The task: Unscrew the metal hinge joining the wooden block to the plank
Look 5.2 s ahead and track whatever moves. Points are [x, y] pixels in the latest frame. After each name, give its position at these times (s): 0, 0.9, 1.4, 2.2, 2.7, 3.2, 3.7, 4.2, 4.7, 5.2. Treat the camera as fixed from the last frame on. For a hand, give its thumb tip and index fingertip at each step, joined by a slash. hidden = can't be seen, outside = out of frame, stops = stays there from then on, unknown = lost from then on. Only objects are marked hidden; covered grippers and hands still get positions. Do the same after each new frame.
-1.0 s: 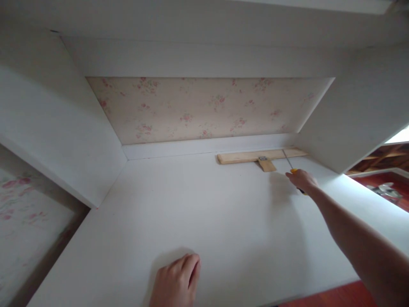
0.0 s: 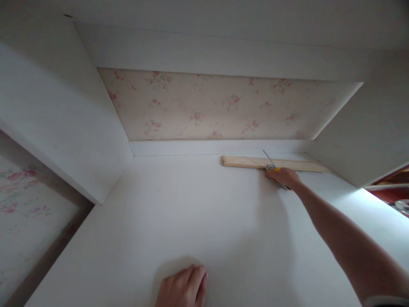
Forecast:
yellow and black screwdriver: [277, 170] [274, 178] [265, 195] [267, 237] [310, 269] [297, 264] [314, 221] [250, 187] [248, 192] [248, 191]
wooden plank with hinged block: [273, 165] [270, 170] [254, 181] [228, 205] stops
left hand: [201, 277]/[204, 280] [200, 279]/[204, 282] [199, 278]/[204, 281] [202, 282]/[207, 283] [206, 279]/[209, 278] [279, 306]/[302, 287] [258, 205]/[250, 184] [232, 156]/[229, 154] [239, 167]/[237, 165] [243, 171]/[239, 167]
right hand: [267, 175]/[276, 178] [267, 185]/[273, 188] [257, 200]/[262, 198] [250, 231]/[261, 237] [293, 241]/[284, 242] [269, 228]/[264, 225] [279, 208]/[262, 203] [243, 222]/[239, 228] [240, 226]/[235, 228] [240, 225]/[233, 227]

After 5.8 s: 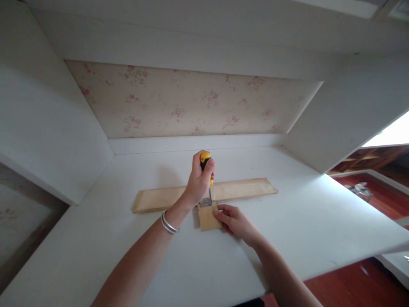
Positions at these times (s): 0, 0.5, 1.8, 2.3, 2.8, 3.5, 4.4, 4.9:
yellow and black screwdriver: [210, 177] [209, 176] [217, 174] [218, 175] [218, 178] [218, 180] stops
left hand: [213, 160]/[209, 155] [213, 161]/[210, 155] [221, 174]/[234, 157] [219, 178]/[232, 155] [221, 182]/[234, 161] [221, 184]/[229, 168] [220, 183]/[231, 168] [218, 181]/[234, 167]

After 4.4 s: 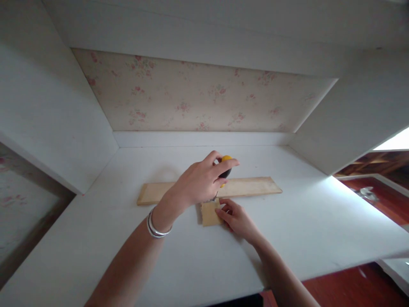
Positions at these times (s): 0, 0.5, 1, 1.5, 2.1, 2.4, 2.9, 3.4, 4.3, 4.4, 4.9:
left hand: [225, 179]/[237, 164] [224, 177]/[240, 164] [224, 174]/[235, 155] [227, 175]/[234, 157] [226, 178]/[240, 166] [226, 179]/[234, 164] [231, 181]/[234, 165] [226, 180]/[232, 162] [225, 178]/[231, 161] [229, 177]/[228, 159] [233, 182]/[228, 163]

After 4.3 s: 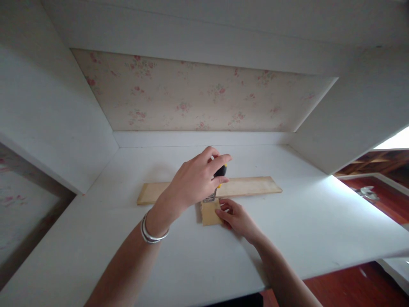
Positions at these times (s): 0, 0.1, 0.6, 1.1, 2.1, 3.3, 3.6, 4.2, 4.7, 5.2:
yellow and black screwdriver: [220, 177] [219, 174] [223, 177] [221, 181] [222, 175] [219, 170] [220, 170] [219, 171] [217, 172] [214, 169]
left hand: [225, 177]/[230, 160] [228, 177]/[228, 159] [232, 182]/[227, 162] [220, 185]/[242, 172] [227, 179]/[234, 159] [227, 173]/[231, 152] [227, 173]/[232, 152] [228, 174]/[233, 152] [223, 171]/[228, 150] [222, 170]/[225, 148]
right hand: [218, 210]/[215, 205] [218, 210]/[215, 205] [217, 211]/[215, 205] [217, 210]/[215, 205] [217, 210]/[215, 201] [215, 199]/[221, 203] stops

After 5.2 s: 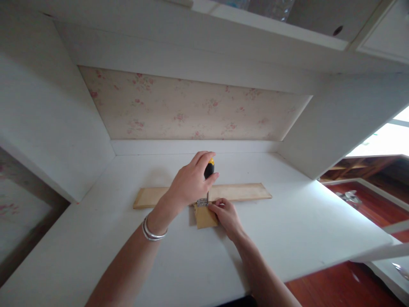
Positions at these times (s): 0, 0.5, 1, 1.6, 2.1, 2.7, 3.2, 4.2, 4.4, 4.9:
yellow and black screwdriver: [209, 174] [211, 178] [213, 176] [212, 173] [217, 175] [215, 176] [218, 177] [216, 177] [212, 175] [212, 174]
left hand: [216, 174]/[218, 155] [219, 176]/[216, 162] [219, 168]/[219, 163] [213, 172]/[221, 165] [221, 180]/[223, 169] [228, 172]/[223, 159] [228, 173]/[225, 162] [226, 172]/[224, 161] [218, 171]/[226, 164] [215, 168]/[226, 161]

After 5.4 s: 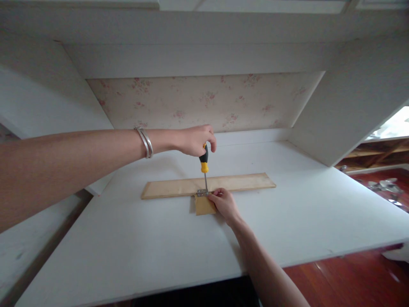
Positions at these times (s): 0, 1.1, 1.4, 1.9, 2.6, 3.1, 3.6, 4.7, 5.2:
left hand: [203, 151]/[213, 153] [197, 155]/[207, 156] [206, 156]/[204, 154] [196, 160]/[207, 153] [193, 147]/[205, 149] [207, 149]/[197, 149] [204, 156]/[207, 146] [207, 155]/[204, 151] [203, 157]/[208, 148]

